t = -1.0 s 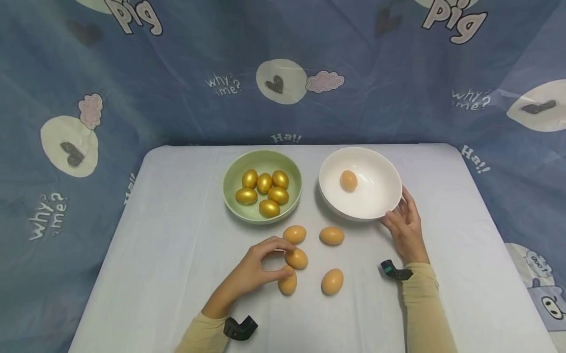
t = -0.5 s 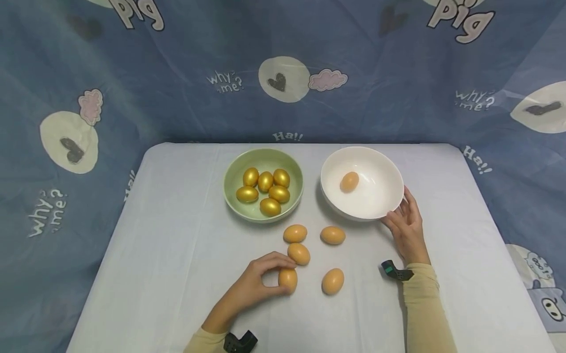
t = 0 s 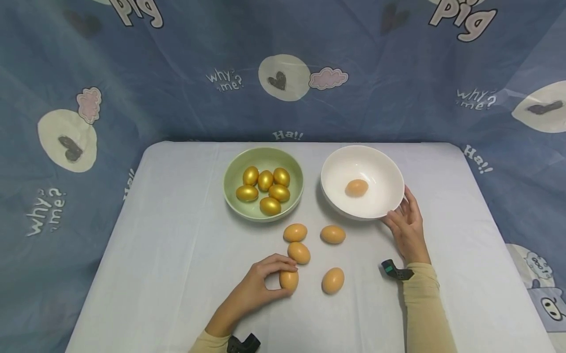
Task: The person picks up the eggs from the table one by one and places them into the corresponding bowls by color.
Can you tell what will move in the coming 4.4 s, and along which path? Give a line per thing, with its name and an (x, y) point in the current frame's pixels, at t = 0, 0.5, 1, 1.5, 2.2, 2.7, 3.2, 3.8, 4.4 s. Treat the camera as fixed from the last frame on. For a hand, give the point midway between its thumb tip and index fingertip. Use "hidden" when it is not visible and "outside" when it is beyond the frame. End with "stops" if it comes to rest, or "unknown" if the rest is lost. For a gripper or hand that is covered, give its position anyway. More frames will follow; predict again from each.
brown egg: (288, 279) (291, 278) (294, 271) (305, 253) (326, 227) (340, 207) (356, 187) (370, 178) (372, 180)
left hand: (286, 280) (288, 280) (291, 270) (301, 254) (322, 230) (336, 208) (352, 187) (367, 177) (365, 181)

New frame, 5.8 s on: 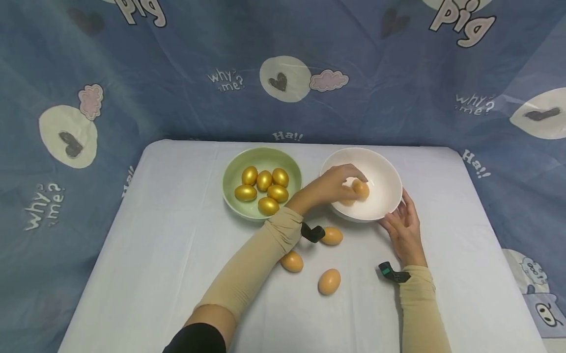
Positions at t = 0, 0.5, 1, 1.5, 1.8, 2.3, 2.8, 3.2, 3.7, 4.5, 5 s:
brown egg: (292, 261) (292, 261) (292, 261) (292, 261) (292, 261) (292, 263) (293, 262) (298, 259) (304, 247) (339, 209) (351, 196)
left hand: (352, 189) (343, 200) (325, 222) (299, 244) (289, 261) (288, 264) (288, 263) (292, 260) (299, 250) (333, 212) (346, 196)

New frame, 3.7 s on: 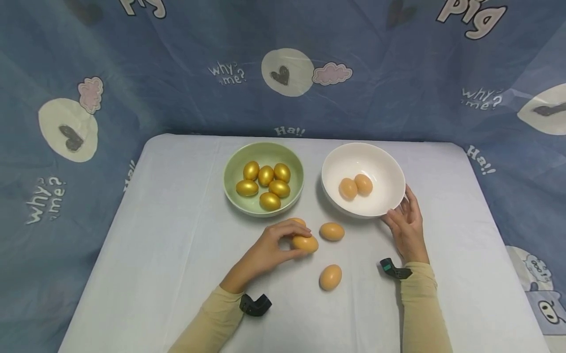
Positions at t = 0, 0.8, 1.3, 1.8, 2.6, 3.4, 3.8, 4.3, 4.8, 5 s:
brown egg: (305, 243) (341, 206) (353, 192) (366, 178) (373, 174) (377, 184) (374, 184) stops
left hand: (300, 246) (335, 208) (348, 192) (361, 177) (369, 173) (371, 186) (370, 182) (368, 179) (359, 190) (356, 201)

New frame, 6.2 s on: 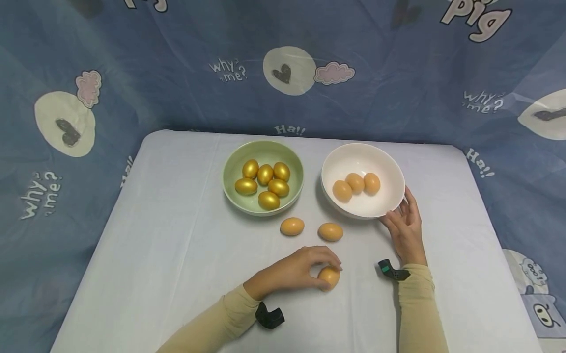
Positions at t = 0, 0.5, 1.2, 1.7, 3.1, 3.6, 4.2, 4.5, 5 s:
brown egg: (328, 277) (328, 280) (329, 279) (333, 271) (369, 199) (378, 183) (380, 168) (378, 168) (371, 174)
left hand: (327, 277) (324, 284) (325, 283) (329, 274) (366, 202) (374, 182) (377, 168) (372, 168) (365, 172)

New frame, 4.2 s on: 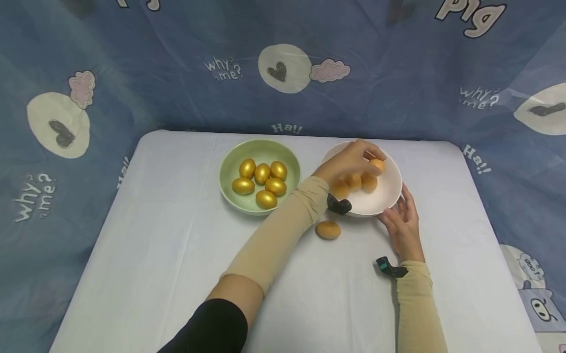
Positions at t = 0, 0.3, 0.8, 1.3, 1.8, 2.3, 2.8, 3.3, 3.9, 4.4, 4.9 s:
brown egg: (377, 166) (376, 165) (370, 171) (366, 180) stops
brown egg: (328, 229) (328, 229) (328, 229) (328, 229) (328, 229) (328, 229) (328, 229) (328, 229) (332, 235) (340, 246) (339, 236)
left hand: (374, 166) (369, 166) (362, 170) (365, 166) (361, 162) (345, 184) (324, 212) (328, 227) (334, 238) (340, 248) (340, 238)

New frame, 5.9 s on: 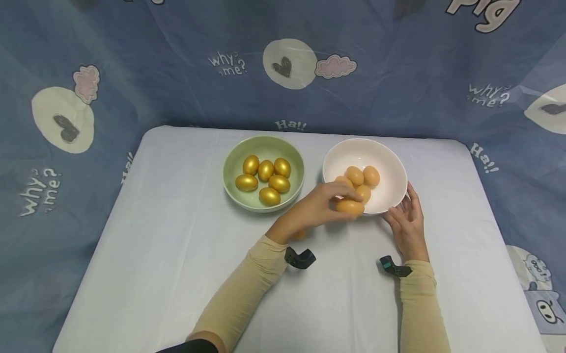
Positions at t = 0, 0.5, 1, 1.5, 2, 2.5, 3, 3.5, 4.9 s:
brown egg: (349, 207) (357, 181) (361, 171) (369, 168) (369, 170) (368, 172) stops
brown egg: (300, 234) (300, 234) (300, 234) (300, 234) (300, 234) (300, 234) (300, 234) (300, 234) (284, 238)
left hand: (349, 209) (356, 182) (360, 171) (366, 167) (363, 167) (362, 170) (353, 175) (342, 188) (290, 238)

